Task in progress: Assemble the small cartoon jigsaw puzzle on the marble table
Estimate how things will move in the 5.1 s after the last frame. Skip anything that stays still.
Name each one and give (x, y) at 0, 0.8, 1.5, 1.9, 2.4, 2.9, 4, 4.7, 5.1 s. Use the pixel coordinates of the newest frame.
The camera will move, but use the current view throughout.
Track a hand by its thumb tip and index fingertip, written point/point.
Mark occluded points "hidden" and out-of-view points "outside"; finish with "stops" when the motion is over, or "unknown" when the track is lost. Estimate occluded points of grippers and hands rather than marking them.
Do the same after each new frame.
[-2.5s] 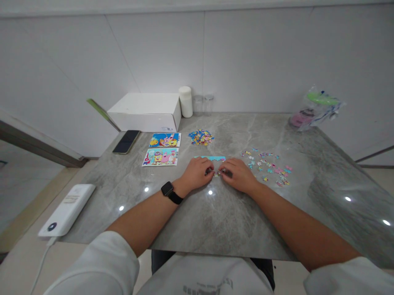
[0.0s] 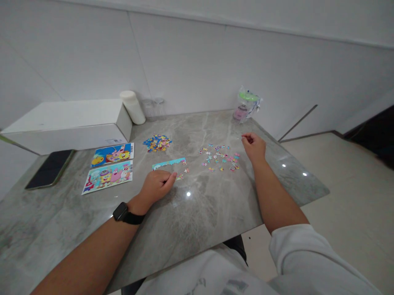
left hand: (175, 175)/(164, 187) (177, 176)/(166, 188) (177, 177)/(166, 188) (177, 177)/(166, 189) (180, 174)/(177, 182) (217, 168)/(217, 154) (225, 177)/(228, 169) (232, 187)/(237, 177) (233, 187)/(237, 178)
right hand: (243, 138)/(242, 137) (226, 155)/(227, 155) (226, 151)/(223, 148) (224, 152)/(218, 148) (224, 152)/(216, 151) (226, 154)/(216, 151) (237, 154)/(231, 153) (237, 163)/(233, 162) (236, 166)/(232, 163)

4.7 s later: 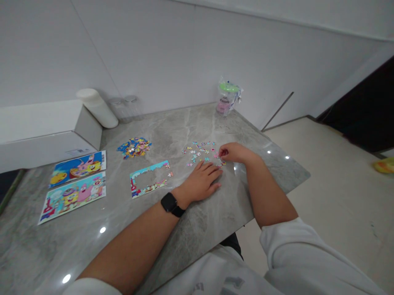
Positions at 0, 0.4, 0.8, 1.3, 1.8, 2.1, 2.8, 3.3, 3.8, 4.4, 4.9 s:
small pale jigsaw piece: (221, 157) (220, 157) (218, 156) (195, 149) (164, 157) (165, 165) (162, 169) (162, 172) (164, 178) (166, 181) (166, 181)
left hand: (220, 186)/(224, 174) (220, 186)/(224, 175) (219, 181)/(221, 175) (189, 154)/(192, 154) (154, 168)/(157, 168) (160, 169)/(161, 170) (159, 171)/(160, 174) (159, 170)/(161, 175) (158, 176)/(159, 176) (162, 180)/(162, 181) (162, 181)/(163, 181)
right hand: (223, 158)/(220, 158) (223, 162)/(219, 159) (220, 157)/(217, 157) (196, 150)/(197, 148) (166, 158)/(169, 156) (166, 165)/(168, 164) (165, 170)/(162, 169) (165, 174)/(160, 173) (169, 179)/(167, 179) (170, 181)/(169, 181) (169, 183)/(169, 183)

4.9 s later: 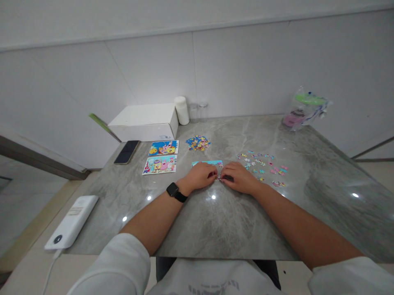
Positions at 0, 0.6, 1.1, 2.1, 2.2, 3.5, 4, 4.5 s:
left hand: (216, 176)/(215, 177) (216, 177)/(216, 177) (221, 181)/(221, 179) (225, 178)/(214, 186) (224, 177)/(213, 185) stops
right hand: (222, 180)/(221, 180) (223, 177)/(221, 177) (227, 170)/(222, 171) (236, 157)/(231, 155) (254, 145)/(249, 143) (283, 168)/(282, 168) (282, 174)/(282, 173) (284, 185)/(282, 182)

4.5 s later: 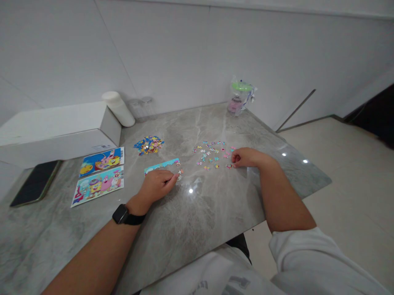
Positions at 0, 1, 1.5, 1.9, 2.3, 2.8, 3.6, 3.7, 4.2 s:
small pink jigsaw piece: (233, 166) (224, 165) (186, 160) (171, 162) (172, 161) (173, 162) (175, 157) (173, 154) (186, 168)
left hand: (178, 176)/(168, 187) (175, 171)/(167, 183) (165, 163)/(161, 177) (169, 166)/(169, 169) (167, 163)/(168, 169) (168, 163)/(170, 168) (173, 172)/(174, 172) (174, 174)/(176, 173) (178, 182)/(178, 176)
right hand: (236, 165)/(234, 164) (227, 166)/(225, 167) (184, 163)/(186, 160) (170, 164)/(169, 162) (171, 162)/(170, 156) (171, 165)/(169, 163) (174, 158)/(172, 157) (175, 156)/(173, 155) (185, 169)/(183, 169)

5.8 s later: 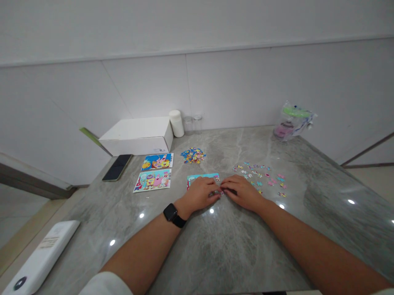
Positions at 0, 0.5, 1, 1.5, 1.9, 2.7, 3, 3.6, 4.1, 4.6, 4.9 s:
left hand: (221, 197)/(222, 193) (221, 197)/(222, 196) (221, 197)/(223, 196) (221, 197)/(222, 197) (222, 197)/(222, 196) (222, 197)/(223, 197) (221, 196)/(223, 197) (221, 197)/(222, 197) (200, 171)/(199, 169) (191, 196)/(193, 192) (191, 196)/(193, 191)

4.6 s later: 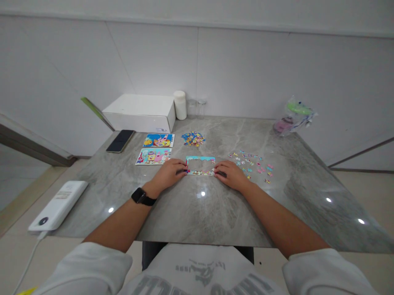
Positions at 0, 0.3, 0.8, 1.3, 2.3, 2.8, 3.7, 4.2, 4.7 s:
left hand: (187, 173)/(190, 170) (188, 173)/(190, 170) (187, 171)/(187, 170) (182, 169)/(175, 179) (180, 166)/(172, 177) (180, 166)/(172, 177) (229, 195)/(230, 194) (240, 192)/(241, 177) (239, 191)/(237, 175)
right hand: (215, 175)/(214, 173) (215, 175)/(214, 173) (216, 173)/(213, 172) (253, 155)/(248, 153) (283, 168)/(278, 167) (280, 166)/(271, 174) (270, 170)/(264, 172) (271, 169)/(267, 171) (272, 168)/(269, 171)

